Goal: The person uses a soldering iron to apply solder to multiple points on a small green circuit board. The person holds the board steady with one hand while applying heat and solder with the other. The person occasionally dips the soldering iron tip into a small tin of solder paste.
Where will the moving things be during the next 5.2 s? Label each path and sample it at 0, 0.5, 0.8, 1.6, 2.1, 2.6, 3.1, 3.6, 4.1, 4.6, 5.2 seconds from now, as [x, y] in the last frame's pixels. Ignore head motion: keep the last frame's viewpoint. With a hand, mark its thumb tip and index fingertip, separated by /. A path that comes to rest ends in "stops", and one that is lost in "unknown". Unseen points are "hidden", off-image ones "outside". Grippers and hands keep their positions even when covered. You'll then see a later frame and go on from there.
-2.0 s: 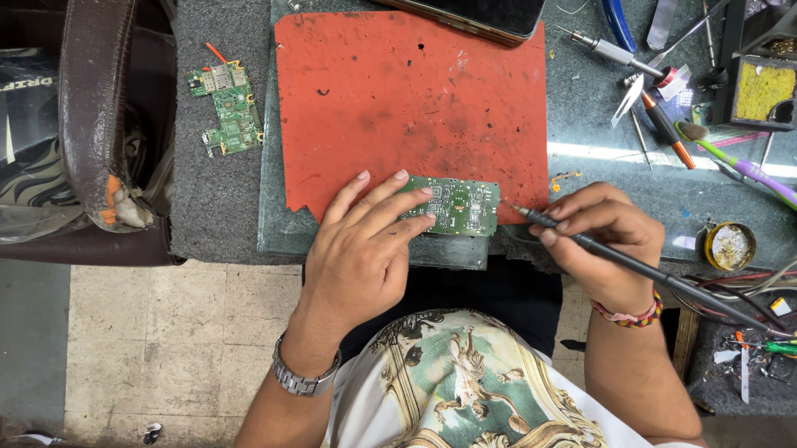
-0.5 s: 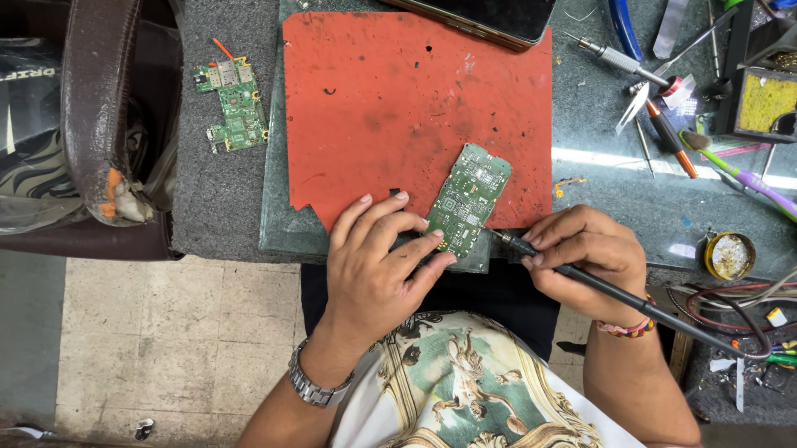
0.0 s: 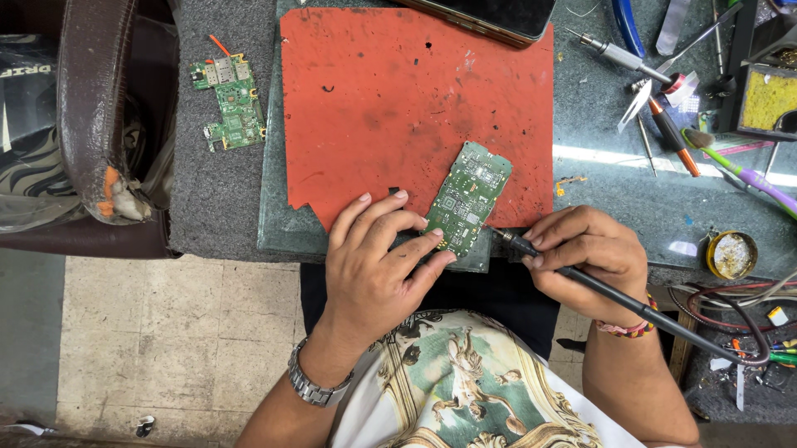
green rectangular circuit board: [467, 199] [467, 200] [468, 200] [469, 201] [469, 200] [471, 201] [472, 201] [467, 197] [460, 192] [457, 188] [453, 184]
black soldering iron: [600, 287] [600, 279] [599, 279] [598, 279] [598, 278] [599, 278] [599, 279] [614, 274] [598, 287] [588, 285] [605, 270]
right hand: [530, 264]/[543, 265] [531, 251]/[546, 250] [532, 250]/[544, 249] [531, 248]/[545, 247] [531, 246]/[544, 245] [530, 246]/[544, 245] [531, 245]/[544, 244] [555, 239]/[565, 239] [528, 263]/[542, 261] [518, 257]/[527, 250] [544, 236]/[559, 231]

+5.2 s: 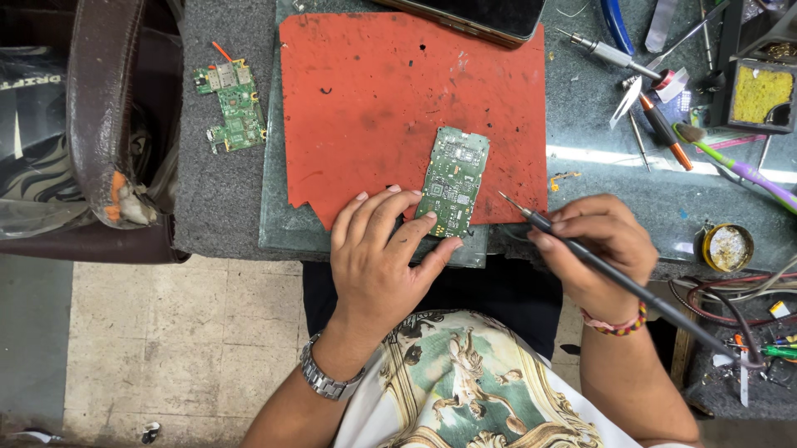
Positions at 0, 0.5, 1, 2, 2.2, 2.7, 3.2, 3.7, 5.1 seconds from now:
black soldering iron: [605, 268] hidden hidden hidden hidden hidden [772, 222] [787, 212] [601, 271]
left hand: [455, 242]/[429, 222] [450, 243]/[429, 225] [451, 241]/[429, 225] [437, 246]/[416, 230] [437, 250]/[416, 234] unknown
right hand: [545, 234]/[559, 229] outside outside outside outside outside [739, 172]/[759, 169] [743, 171]/[758, 172] [527, 251]/[529, 246]

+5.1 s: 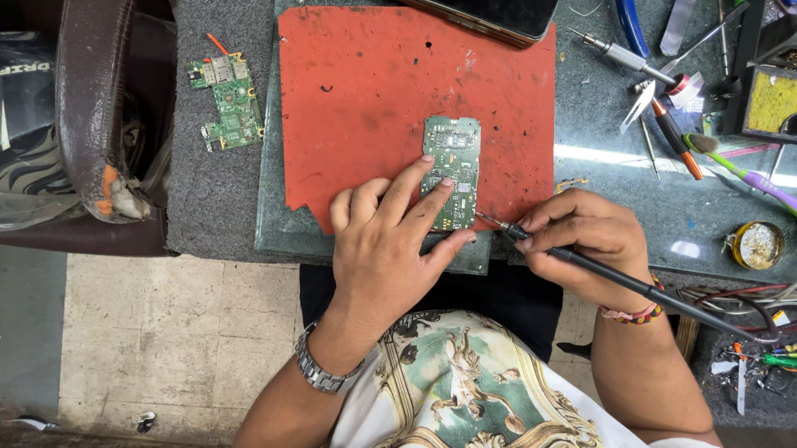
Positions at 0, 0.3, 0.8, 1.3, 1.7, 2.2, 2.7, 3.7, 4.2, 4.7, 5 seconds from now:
black soldering iron: [604, 271] [604, 273] [605, 275] [606, 265] [602, 259] [603, 264] [620, 244] [695, 240] outside [755, 266] [627, 246]
small round yellow tin of solder paste: [757, 245] [757, 245] [757, 245] [757, 245] [757, 245] [757, 245] [757, 245] [757, 245] [757, 245] [736, 233] [606, 202]
left hand: [469, 237]/[446, 185] [468, 235]/[447, 183] [468, 235]/[447, 185] [460, 225]/[444, 176] [455, 218]/[443, 173] [456, 221]/[442, 174] [388, 241]/[423, 241] [446, 220]/[433, 178] [460, 222]/[436, 181] stops
right hand: [529, 249]/[532, 244] [527, 250]/[530, 245] [528, 252]/[530, 247] [527, 240]/[535, 234] [523, 239]/[528, 234] [527, 244]/[532, 240] [541, 215]/[560, 210] [633, 172]/[652, 180] outside [714, 218]/[768, 217] [586, 198]/[628, 185]

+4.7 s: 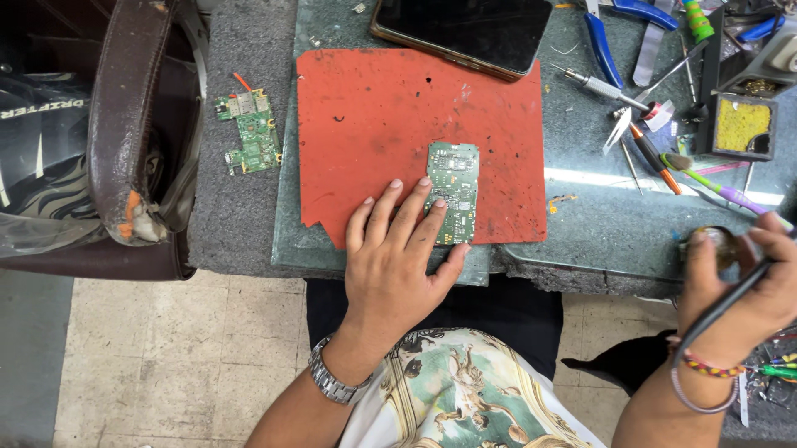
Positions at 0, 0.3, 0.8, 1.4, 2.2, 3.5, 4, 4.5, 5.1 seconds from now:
black soldering iron: [745, 284] [621, 265] [672, 295] [632, 295] [667, 282] [583, 295] [582, 297] stops
small round yellow tin of solder paste: [715, 249] [594, 222] [584, 212] stops
right hand: [702, 238]/[752, 236] [579, 221]/[617, 208] [640, 254]/[638, 242] [593, 254]/[604, 255] [617, 237]/[629, 240] [520, 275]/[534, 276] stops

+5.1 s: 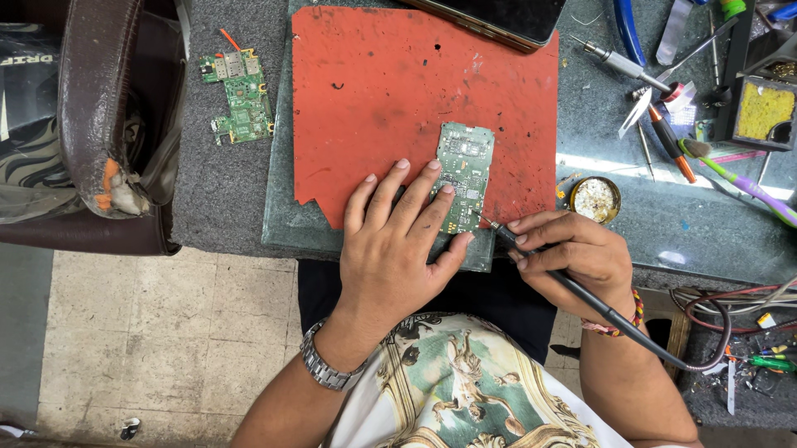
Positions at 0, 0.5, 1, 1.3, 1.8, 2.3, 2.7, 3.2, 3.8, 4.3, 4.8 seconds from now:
green rectangular circuit board: [462, 178] [463, 178] [464, 177] [465, 178] [462, 178] [459, 177] [461, 176] [462, 176] [461, 176] [471, 199] [480, 213]
black soldering iron: [575, 287] [577, 288] [607, 269] [609, 271] [685, 307] [678, 308] [675, 304] [665, 307] [645, 303] [628, 300] [595, 269]
right hand: [515, 260]/[527, 264] [517, 260]/[527, 262] [528, 240]/[551, 242] [535, 241]/[556, 241] [633, 247]/[651, 262] [626, 253]/[642, 262] [622, 247]/[638, 257] [620, 241]/[635, 254] [607, 244]/[624, 252] [577, 243]/[602, 253] [539, 225]/[553, 227]

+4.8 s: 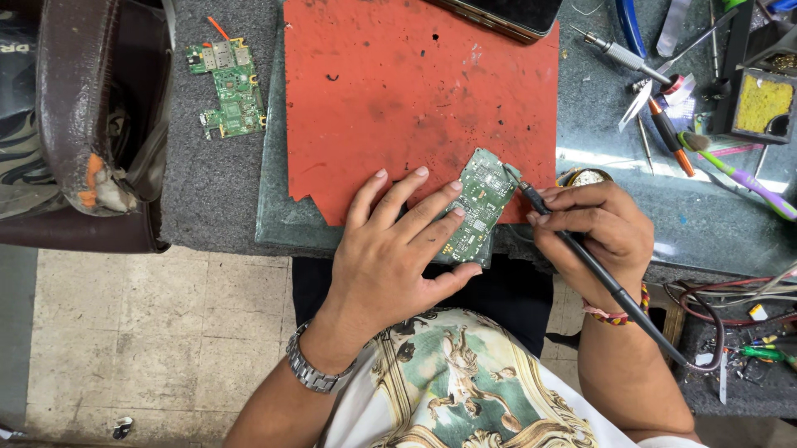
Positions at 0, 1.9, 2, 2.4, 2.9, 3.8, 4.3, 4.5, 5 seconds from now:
black soldering iron: [589, 263] [576, 255] [575, 254] [574, 250] [570, 252] [570, 251] [571, 247] [573, 247] [585, 264]
right hand: [534, 218]/[548, 220] [520, 221]/[530, 217] [521, 220]/[531, 218] [518, 217]/[529, 215] [516, 224]/[526, 220] [517, 221]/[527, 219] [518, 219]/[528, 217] [518, 216]/[529, 214] [528, 225]/[544, 227]

